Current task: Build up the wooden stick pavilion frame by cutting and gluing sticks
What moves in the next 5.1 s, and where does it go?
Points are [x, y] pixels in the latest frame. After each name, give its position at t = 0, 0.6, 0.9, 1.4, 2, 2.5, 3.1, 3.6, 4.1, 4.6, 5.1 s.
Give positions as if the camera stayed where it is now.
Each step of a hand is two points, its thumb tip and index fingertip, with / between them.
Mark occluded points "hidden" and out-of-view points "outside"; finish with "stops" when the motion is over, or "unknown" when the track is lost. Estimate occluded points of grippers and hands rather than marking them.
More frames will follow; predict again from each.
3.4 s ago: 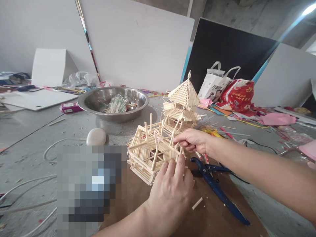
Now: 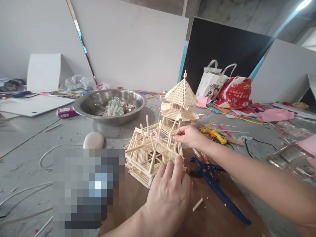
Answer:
left hand: [187, 181]/[185, 179] [186, 181]/[186, 180] [186, 180]/[186, 178] [185, 181]/[186, 179] [185, 181]/[186, 179] [185, 181]/[185, 179] [187, 181]/[186, 173] [132, 132]/[128, 134] [134, 128]/[134, 132] [133, 126]/[138, 131] [133, 127]/[137, 134]
right hand: [173, 138]/[177, 140] [172, 136]/[177, 137] [173, 134]/[177, 135] [186, 127]/[184, 125] [173, 145]/[177, 147] [171, 144]/[177, 148] [184, 144]/[181, 145] [195, 149]/[199, 159] [186, 161]/[184, 157] [184, 161]/[182, 152] [187, 153]/[185, 150]

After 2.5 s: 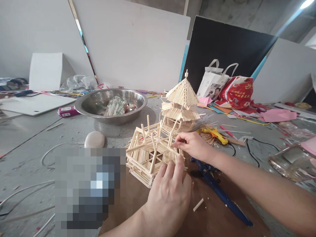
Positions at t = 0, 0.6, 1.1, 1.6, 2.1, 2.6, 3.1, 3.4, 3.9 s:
hexagonal wooden stick frame: [153, 155] [153, 155] [153, 155] [153, 155] [156, 156] [157, 160] [156, 169] stops
left hand: [185, 181]/[186, 179] [188, 182]/[187, 173] [133, 132]/[129, 133] [135, 127]/[135, 131] [134, 126]/[139, 131] [134, 126]/[137, 133] [140, 143]/[140, 143] [139, 146]/[139, 142] [137, 147]/[137, 142]
right hand: [172, 144]/[177, 148] [185, 143]/[182, 145] [196, 149]/[200, 159] [187, 160]/[185, 157] [185, 161]/[183, 152] [188, 153]/[186, 150] [189, 151]/[187, 148] stops

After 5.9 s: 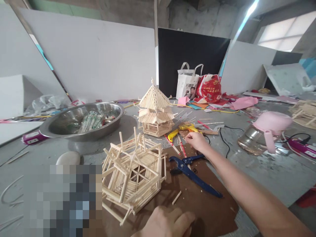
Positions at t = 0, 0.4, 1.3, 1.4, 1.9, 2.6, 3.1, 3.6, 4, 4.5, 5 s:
short wooden stick: hidden [186, 134] [182, 135] [180, 133] [151, 158] [148, 160] stops
left hand: [191, 224]/[195, 219] [192, 223]/[194, 221] [194, 232]/[193, 227] [195, 235]/[195, 227] outside/[193, 230] outside/[191, 235] outside/[191, 236] outside/[190, 236] outside/[191, 236] stops
right hand: [187, 139]/[186, 142] [186, 136]/[186, 137] [184, 140]/[185, 140] [182, 138]/[183, 139] [153, 160]/[158, 161] [148, 162]/[151, 162] [148, 161]/[153, 163] [148, 161]/[151, 163] stops

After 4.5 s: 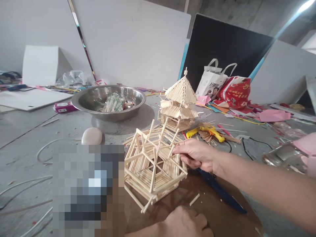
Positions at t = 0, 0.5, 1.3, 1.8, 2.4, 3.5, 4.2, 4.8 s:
short wooden stick: [173, 151] [173, 151] [211, 172] [222, 186] [205, 189] [205, 190] [203, 187] [201, 186]
blue cutting pliers: [213, 182] [213, 182] [213, 182] [213, 182] [215, 175] [239, 178] [236, 173] [236, 173]
yellow hot glue gun: [212, 132] [212, 132] [212, 132] [212, 132] [212, 132] [212, 132] [211, 130] [221, 119]
brown folded paper fan: [205, 136] [205, 136] [205, 136] [205, 136] [205, 136] [205, 136] [205, 136] [216, 125]
left hand: outside/[204, 236] outside/[204, 236] [217, 236]/[216, 233] [227, 194]/[224, 211] [209, 194]/[205, 205] [206, 197]/[205, 209] [205, 194]/[204, 206] [204, 192]/[203, 202]
right hand: [173, 153]/[178, 156] [172, 152]/[176, 155] [208, 173]/[209, 177] [221, 191]/[222, 197] [217, 182]/[217, 176] [240, 184]/[234, 178] [215, 131]/[216, 131] [227, 124]/[224, 121]

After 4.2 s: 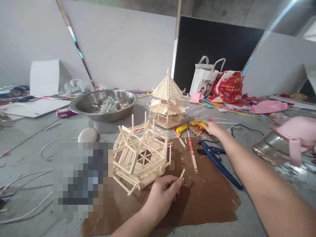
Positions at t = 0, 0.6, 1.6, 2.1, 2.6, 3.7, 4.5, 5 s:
short wooden stick: [182, 175] [179, 174] [182, 174] [188, 181] [182, 173] [177, 167] [176, 171] [174, 171]
yellow hot glue gun: [199, 124] [206, 113] [203, 133] [192, 139] hidden [190, 156] [188, 158] [202, 147]
brown folded paper fan: [197, 131] [200, 119] [196, 174] [191, 170] [191, 145] stops
left hand: [182, 180]/[183, 191] [181, 178]/[181, 188] [184, 179]/[184, 186] [188, 186]/[188, 195] [182, 179]/[183, 187] [176, 172]/[179, 177] [179, 174]/[181, 176] [177, 171]/[174, 175]
right hand: [204, 125]/[206, 126] [212, 118]/[210, 115] [203, 137]/[200, 139] [192, 142]/[191, 143] unknown

